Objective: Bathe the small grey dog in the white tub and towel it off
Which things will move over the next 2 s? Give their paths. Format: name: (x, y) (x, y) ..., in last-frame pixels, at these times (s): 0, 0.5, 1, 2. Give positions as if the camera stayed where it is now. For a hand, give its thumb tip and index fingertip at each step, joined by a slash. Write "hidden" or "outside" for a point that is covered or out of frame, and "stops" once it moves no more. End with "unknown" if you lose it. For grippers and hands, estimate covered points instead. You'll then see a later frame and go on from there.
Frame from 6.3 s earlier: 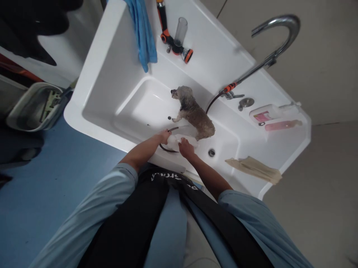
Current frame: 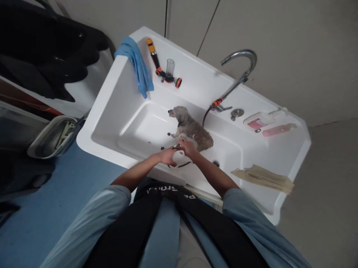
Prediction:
white pump jug: (180, 157) (195, 161) (193, 159) (156, 146)
dark water hose: (183, 164) (213, 186) (212, 191) (202, 182)
left hand: (174, 166)/(180, 154) (194, 168)/(192, 155) (199, 171)/(197, 159) (149, 134)/(147, 132)
right hand: (178, 148)/(176, 142) (220, 145)/(209, 147) (204, 158)/(203, 161) (202, 155)/(199, 155)

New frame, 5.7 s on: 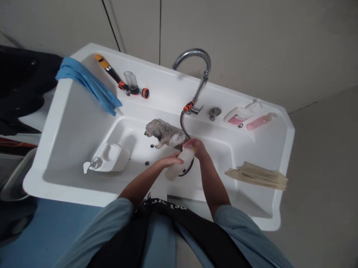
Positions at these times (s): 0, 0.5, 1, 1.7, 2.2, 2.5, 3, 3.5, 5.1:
squeeze bottle with yellow tip: (180, 163) (175, 162) (193, 144) (213, 133) (206, 112) (189, 112) (235, 137) (198, 123) hidden
right hand: (186, 141)/(188, 141) (172, 167)/(174, 155) unknown

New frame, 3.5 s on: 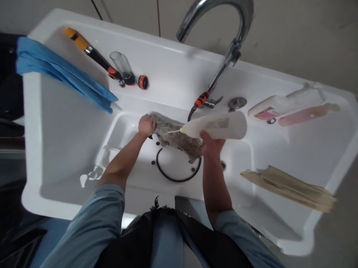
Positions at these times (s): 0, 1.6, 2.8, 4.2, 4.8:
squeeze bottle with yellow tip: (215, 127) hidden (204, 180) hidden hidden
small grey dog: (175, 137) (178, 137) (168, 139) (169, 138) (166, 132)
left hand: (154, 122)/(154, 119) (174, 141)/(177, 135) (164, 138)/(165, 135) (161, 135)/(157, 129) (135, 119)/(139, 119)
right hand: (202, 126)/(211, 120) (189, 141)/(189, 144) unknown

